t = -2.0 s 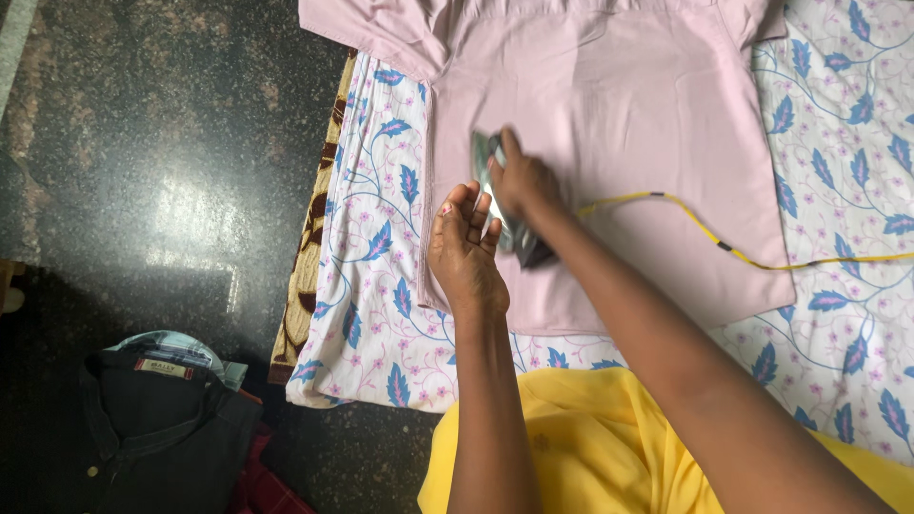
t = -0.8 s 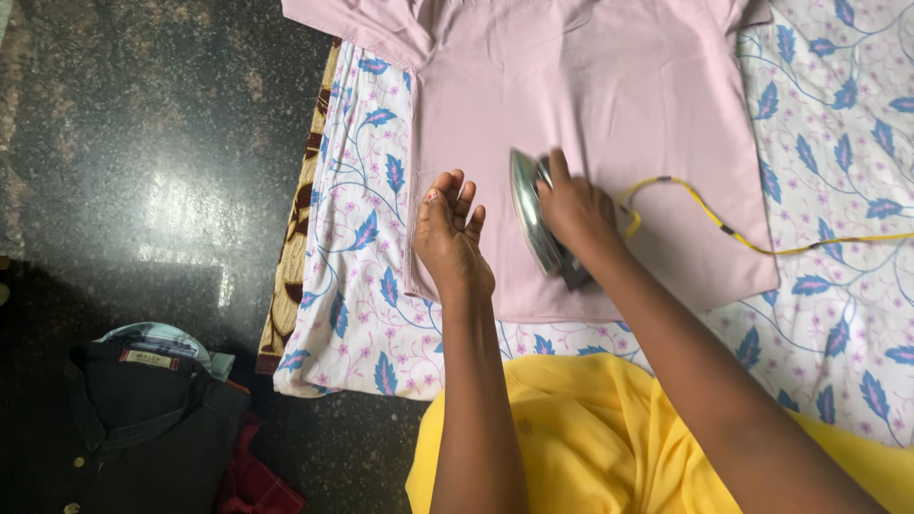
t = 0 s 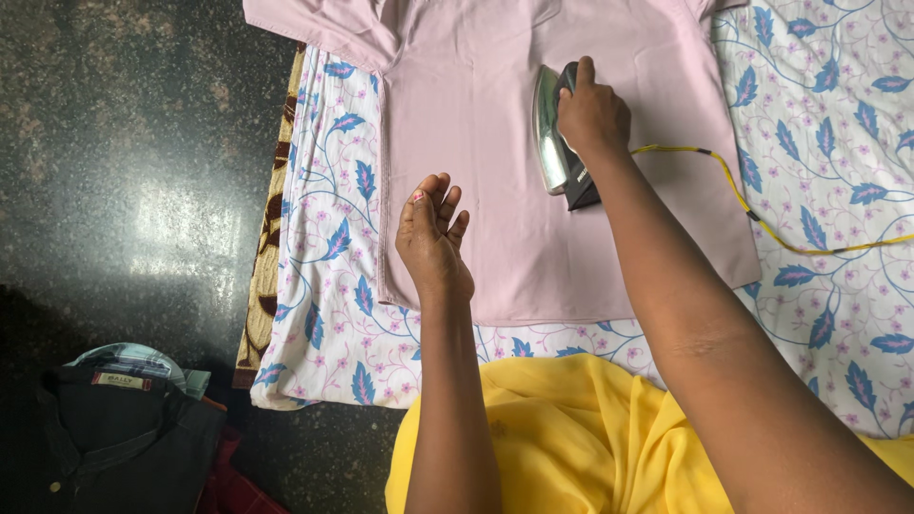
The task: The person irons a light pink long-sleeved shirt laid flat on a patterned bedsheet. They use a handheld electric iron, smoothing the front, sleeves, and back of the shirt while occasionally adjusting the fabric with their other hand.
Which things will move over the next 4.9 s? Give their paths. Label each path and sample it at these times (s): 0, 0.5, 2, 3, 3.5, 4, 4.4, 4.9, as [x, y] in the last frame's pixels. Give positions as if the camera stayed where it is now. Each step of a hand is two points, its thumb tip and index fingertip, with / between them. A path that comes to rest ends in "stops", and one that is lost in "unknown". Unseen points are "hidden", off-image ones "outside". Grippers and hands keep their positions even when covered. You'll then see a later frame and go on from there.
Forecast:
black and silver electric iron: [566, 137] [608, 282] [660, 165] [865, 283] outside stops
light pink long-sleeved shirt: [550, 117] [550, 117] [550, 117] [550, 117] [554, 101] [575, 133] [575, 309] [566, 352]
left hand: [420, 195]/[435, 180] [433, 192]/[448, 180] [466, 184]/[479, 179] [415, 195]/[421, 190] [539, 292]/[539, 280] [534, 304]/[533, 302] outside outside/[606, 507]
right hand: [563, 96]/[589, 63] [599, 238]/[620, 199] [632, 128]/[656, 97] [833, 222]/[889, 198] [715, 253]/[742, 240] [781, 288]/[779, 287] [843, 489]/[822, 467] [900, 376]/[912, 376]

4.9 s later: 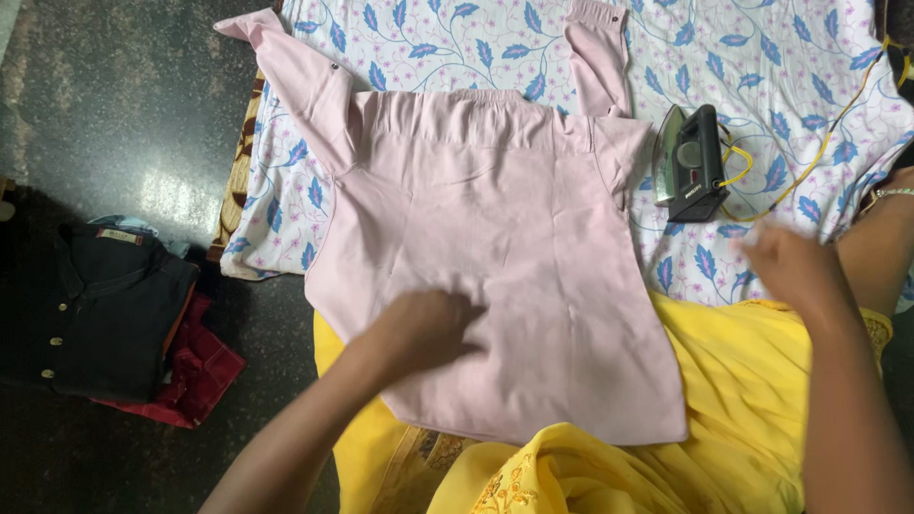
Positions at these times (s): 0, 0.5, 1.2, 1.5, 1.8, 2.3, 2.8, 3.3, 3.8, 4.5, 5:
black and silver electric iron: [690, 164] [685, 150] [520, 169] [525, 118] [535, 141] [511, 151] [484, 126] [469, 158] [470, 168] [423, 157] [398, 135]
left hand: [479, 350]/[474, 313] [456, 127]/[449, 131] [432, 129]/[432, 132] [440, 129]/[440, 131] [440, 127]/[442, 130] [432, 115]/[434, 117] [399, 117]/[402, 122] [370, 114]/[373, 119] [368, 112]/[374, 116] [376, 102]/[373, 85] [345, 95]/[349, 94]
right hand: [746, 256]/[760, 260] [698, 135]/[722, 123] [531, 163]/[558, 162] [539, 104]/[563, 113] [553, 122]/[577, 125] [528, 154]/[555, 147] [501, 138]/[530, 124] [495, 180]/[517, 164] [493, 181]/[522, 170] [443, 181]/[467, 167] [415, 148]/[441, 140]

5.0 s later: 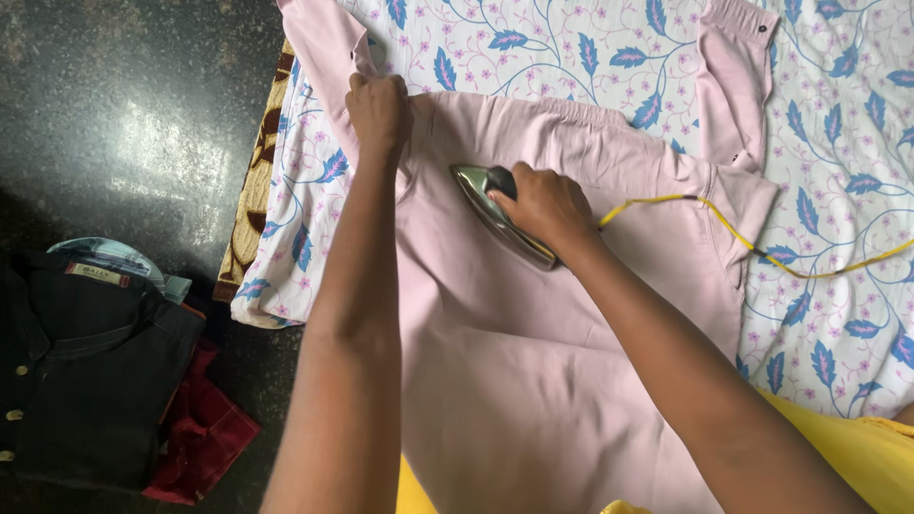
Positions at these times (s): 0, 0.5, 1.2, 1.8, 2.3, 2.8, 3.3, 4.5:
black and silver electric iron: [506, 213] [470, 193] [481, 201] [467, 142] [493, 203] [503, 144] [506, 156] [517, 170]
left hand: [397, 93]/[401, 92] [404, 154]/[410, 144] [413, 138]/[418, 109] [403, 137]/[416, 108] [433, 97]/[427, 69] [405, 131]/[413, 106] [398, 127]/[408, 103] [380, 122]/[393, 96]
right hand: [492, 193]/[524, 184] [450, 163]/[481, 159] [449, 174]/[477, 179] [441, 94]/[465, 115] [474, 157]/[494, 179] [490, 85]/[516, 104] [484, 109]/[509, 130] [492, 127]/[519, 144]

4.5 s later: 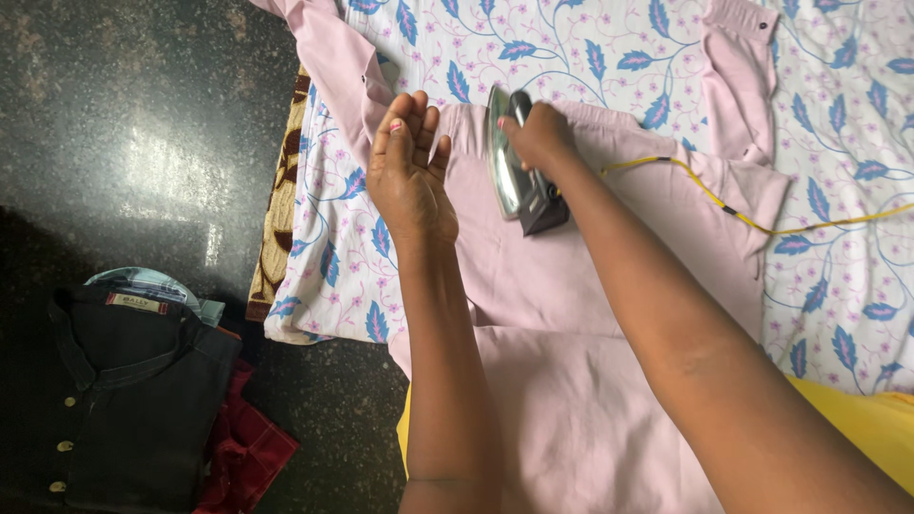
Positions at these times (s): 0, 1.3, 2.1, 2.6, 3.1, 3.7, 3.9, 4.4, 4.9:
black and silver electric iron: [524, 164] [514, 196] [520, 168] [613, 243] [646, 200] [658, 277] [669, 259] [661, 171] [678, 265]
left hand: [395, 124]/[404, 97] [412, 118]/[421, 96] [414, 105]/[425, 83] [448, 106]/[460, 88] [468, 103]/[478, 89] [467, 107]/[477, 93] [469, 109]/[479, 96] [475, 108]/[485, 98] [484, 111]/[495, 102]
right hand: [498, 123]/[524, 138] [488, 158]/[512, 173] [502, 135]/[532, 124] [599, 223]/[627, 204] [635, 170]/[671, 162] [652, 250]/[682, 244] [665, 226]/[695, 228] [663, 130]/[692, 133] [677, 228]/[706, 230]

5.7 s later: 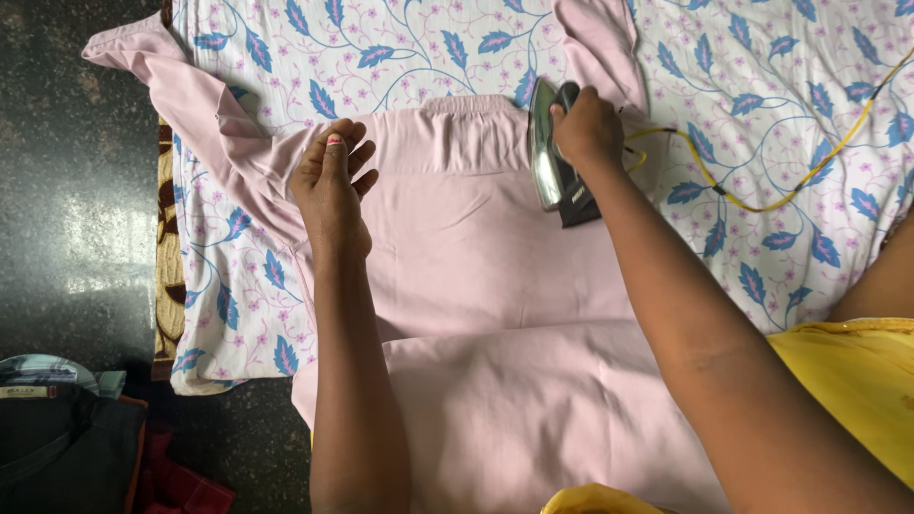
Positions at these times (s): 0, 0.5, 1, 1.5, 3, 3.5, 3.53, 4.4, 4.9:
black and silver electric iron: [561, 154] [568, 209] [564, 196] [561, 182] [586, 245] [562, 142] [563, 146] [500, 219] [521, 285]
right hand: [553, 109]/[581, 110] [554, 174]/[583, 169] [552, 160]/[582, 155] [544, 144]/[576, 142] [572, 212]/[606, 211] [554, 97]/[584, 99] [554, 101]/[585, 101] [481, 208]/[507, 186] [507, 280]/[529, 256]

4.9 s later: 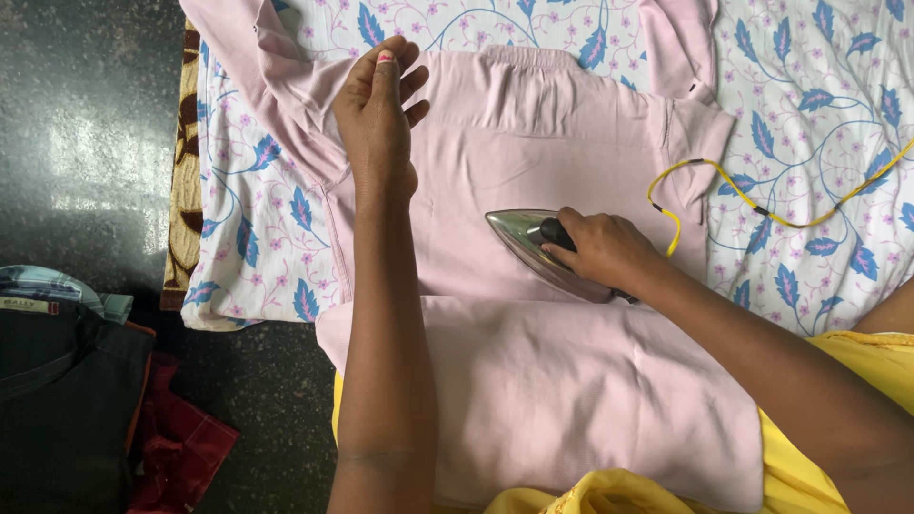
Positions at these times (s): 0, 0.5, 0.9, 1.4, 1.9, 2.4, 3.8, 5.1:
black and silver electric iron: [556, 253] [501, 184] [607, 250] [617, 125] [628, 206] [619, 129] [610, 130] [607, 133]
left hand: [386, 56]/[400, 43] [381, 56]/[395, 42] [385, 60]/[402, 48] [390, 62]/[407, 54] [393, 66]/[407, 55] [394, 67]/[410, 59] stops
right hand: [543, 246]/[567, 225] [485, 169]/[509, 151] [595, 226]/[623, 213] [616, 79]/[647, 81] [620, 167]/[652, 172] [612, 80]/[646, 86] [606, 85]/[638, 88] [602, 91]/[632, 95]

